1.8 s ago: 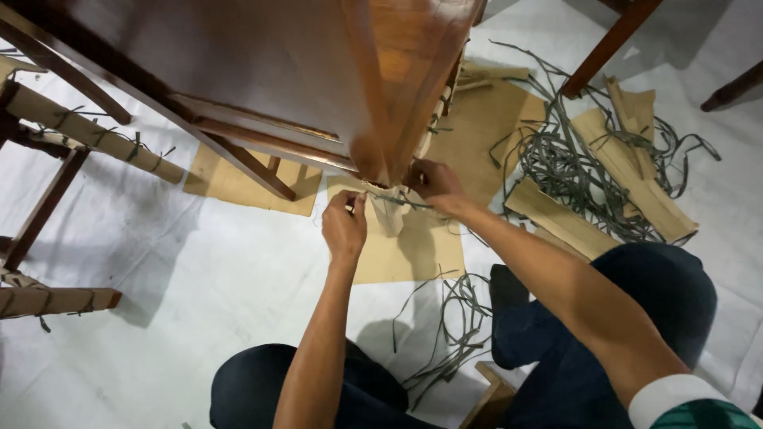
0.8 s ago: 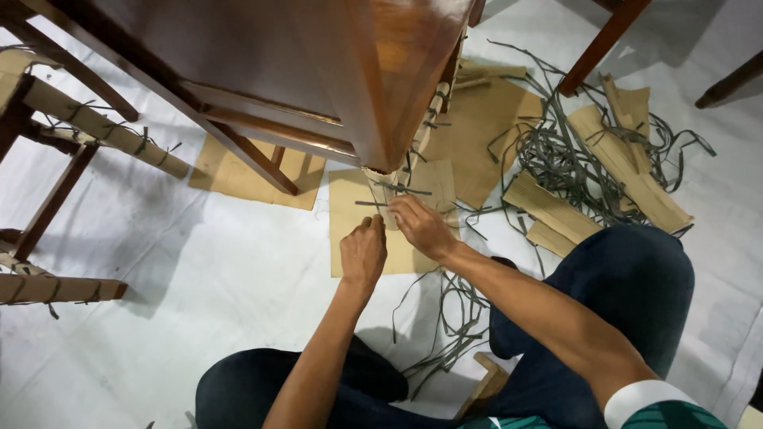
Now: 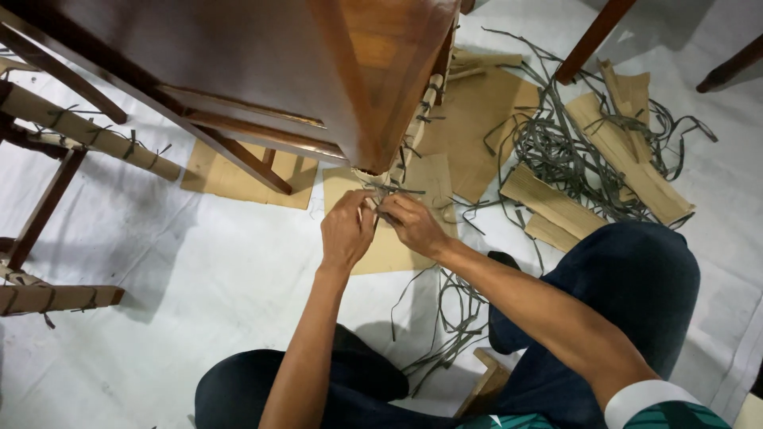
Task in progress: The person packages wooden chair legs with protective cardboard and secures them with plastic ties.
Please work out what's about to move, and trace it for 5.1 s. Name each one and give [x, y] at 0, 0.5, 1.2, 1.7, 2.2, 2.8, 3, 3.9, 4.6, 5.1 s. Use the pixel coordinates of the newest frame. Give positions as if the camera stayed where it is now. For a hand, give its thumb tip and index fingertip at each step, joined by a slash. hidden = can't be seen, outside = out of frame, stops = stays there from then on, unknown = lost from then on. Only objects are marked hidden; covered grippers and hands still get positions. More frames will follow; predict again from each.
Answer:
left hand: [369, 206]/[373, 200] [379, 209]/[372, 210] [370, 203]/[374, 209] [350, 200]/[354, 202] [352, 199]/[354, 202] [375, 204]/[369, 203] [376, 203]/[373, 207] [380, 204]/[381, 203] [381, 206]/[373, 206] [382, 208]/[379, 202]
right hand: [386, 215]/[382, 207] [393, 215]/[393, 208] [389, 215]/[390, 210] [409, 197]/[410, 196] [396, 210]/[405, 195] [395, 203]/[396, 208] [396, 203]/[396, 208] [390, 214]/[387, 216] [391, 206]/[390, 212] [391, 201]/[388, 213]

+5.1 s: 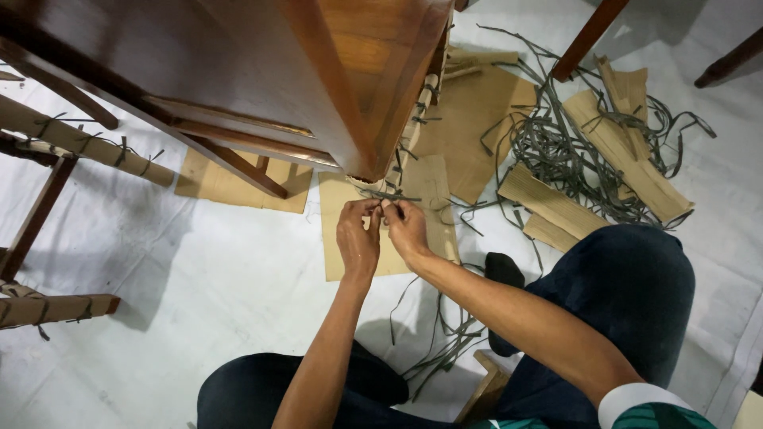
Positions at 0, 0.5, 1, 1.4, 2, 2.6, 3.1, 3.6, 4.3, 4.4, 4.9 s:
dark grey plastic tie: [381, 210] [381, 209] [381, 201] [382, 200] [374, 190] stops
dark grey plastic tie: hidden hidden hidden hidden hidden hidden [462, 259] [471, 198] [375, 204] [373, 224] [367, 204]
left hand: [377, 209]/[373, 203] [372, 204]/[368, 205] [365, 204]/[361, 203] [364, 204]/[360, 203] [348, 212]/[349, 204] [340, 208]/[339, 199] [344, 206]/[342, 197] [343, 206]/[340, 194] [359, 207]/[352, 192] [356, 205]/[354, 199] [359, 206]/[359, 209]
right hand: [386, 201]/[383, 213] [390, 200]/[384, 214] [398, 202]/[392, 210] [398, 202]/[392, 209] [421, 205]/[417, 207] [459, 270]/[454, 263] [461, 262]/[460, 259] [468, 189]/[469, 189] [385, 177]/[384, 175] [389, 177]/[391, 174] [395, 214]/[398, 213]

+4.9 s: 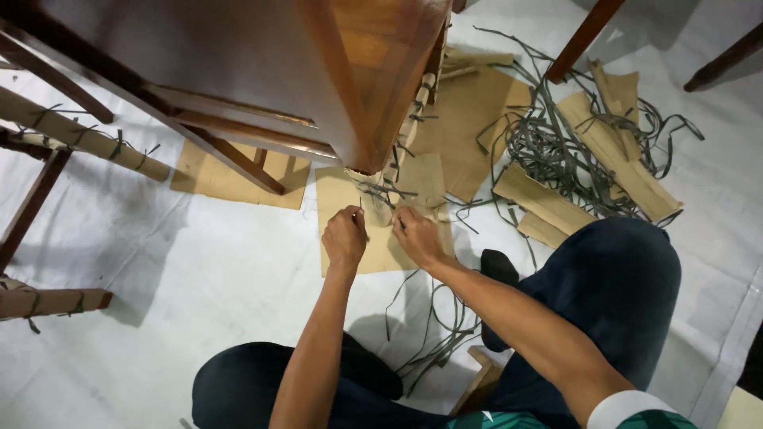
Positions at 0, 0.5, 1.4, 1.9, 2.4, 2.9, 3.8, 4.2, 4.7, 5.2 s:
dark grey plastic tie: [367, 209] [370, 215] [363, 226] [371, 214] [374, 232] [377, 235] [388, 214] stops
left hand: [360, 211]/[359, 213] [362, 231]/[361, 233] [375, 241]/[375, 241] [365, 208]/[369, 204] [370, 211]/[364, 217] [369, 217]/[371, 222] [353, 211]/[360, 216] [356, 209]/[360, 213] [351, 208]/[356, 214] [372, 216]/[367, 216]
right hand: [395, 219]/[398, 218] [382, 228]/[382, 223] [379, 226]/[369, 216] [382, 226]/[376, 219] [380, 227]/[378, 220] [380, 226]/[379, 220] [407, 214]/[403, 218] [383, 227]/[386, 220] [397, 217]/[393, 213] [396, 213]/[395, 215]

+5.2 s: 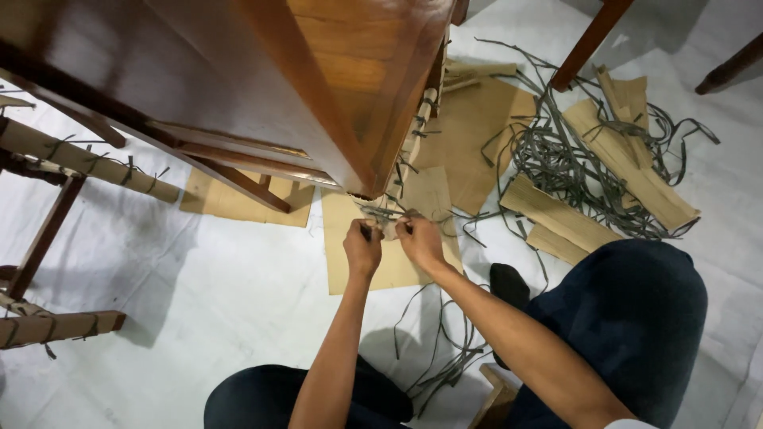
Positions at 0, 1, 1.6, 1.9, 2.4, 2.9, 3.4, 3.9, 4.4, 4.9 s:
dark grey plastic tie: [387, 222] [383, 242] [387, 235] [389, 232] [386, 230] [385, 230] [386, 226] stops
left hand: [376, 226]/[370, 225] [381, 225]/[385, 228] [380, 229]/[380, 229] [381, 227]/[377, 227] [384, 228]/[380, 225] [375, 227]/[370, 226] [369, 226]/[366, 225] [370, 228]/[367, 227] [366, 235]/[362, 227] [365, 238]/[360, 227]
right hand: [399, 222]/[399, 224] [385, 240]/[381, 244] [392, 227]/[391, 235] [389, 230]/[387, 232] [392, 224]/[389, 231] [394, 226]/[391, 231] [399, 226]/[395, 228] [427, 234]/[425, 232] [468, 267]/[465, 270] [456, 301]/[455, 293]

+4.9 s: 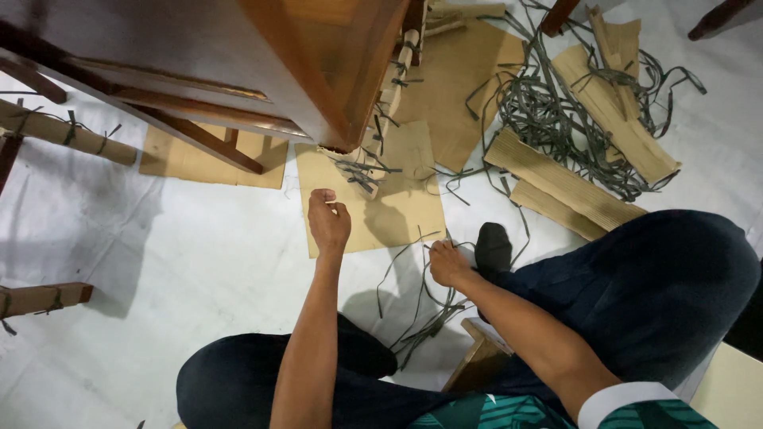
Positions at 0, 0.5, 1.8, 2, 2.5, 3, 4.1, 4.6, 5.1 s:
dark grey plastic tie: [429, 253] [421, 236] [345, 182] [349, 184] [357, 203] [356, 202] [343, 207] [346, 211] [356, 204]
left hand: [337, 205]/[331, 194] [333, 204]/[331, 192] [322, 200]/[322, 197] [322, 208]/[323, 206] [333, 212]/[335, 210] [335, 213]/[336, 210] [349, 211]/[347, 214] [347, 209]/[343, 202] [347, 208]/[347, 205]
right hand: [434, 265]/[433, 257] [423, 215]/[424, 209] [386, 175]/[385, 172] [395, 190]/[391, 187] [382, 215]/[371, 205] [381, 220]/[377, 213] [357, 210]/[348, 201] [364, 214]/[354, 203] [362, 203]/[358, 197]

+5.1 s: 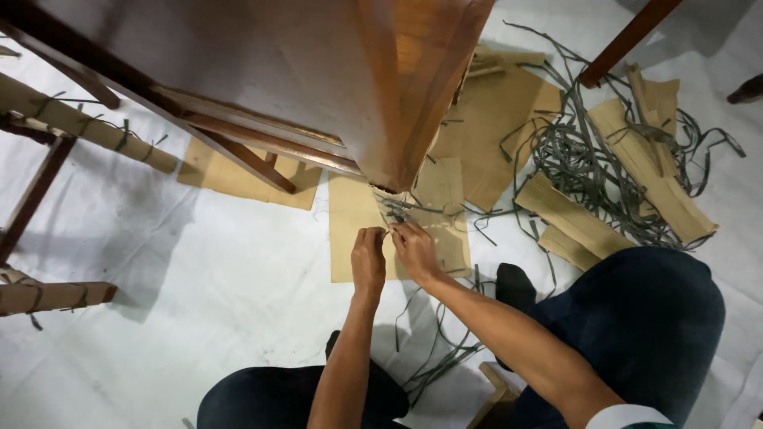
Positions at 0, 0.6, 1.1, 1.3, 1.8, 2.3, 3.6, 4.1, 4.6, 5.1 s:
left hand: [380, 234]/[380, 232] [384, 231]/[386, 229] [388, 228]/[389, 224] [390, 227]/[384, 223] [386, 224]/[385, 227] [374, 221]/[376, 227] [370, 223]/[373, 226] [387, 224]/[379, 221] stops
right hand: [395, 231]/[392, 225] [394, 235]/[394, 231] [397, 237]/[396, 235] [398, 237]/[397, 235] [395, 236]/[395, 233] [405, 232]/[406, 232] [406, 228]/[406, 224] [407, 232]/[406, 233] [400, 235]/[398, 235] [397, 235]/[394, 239]

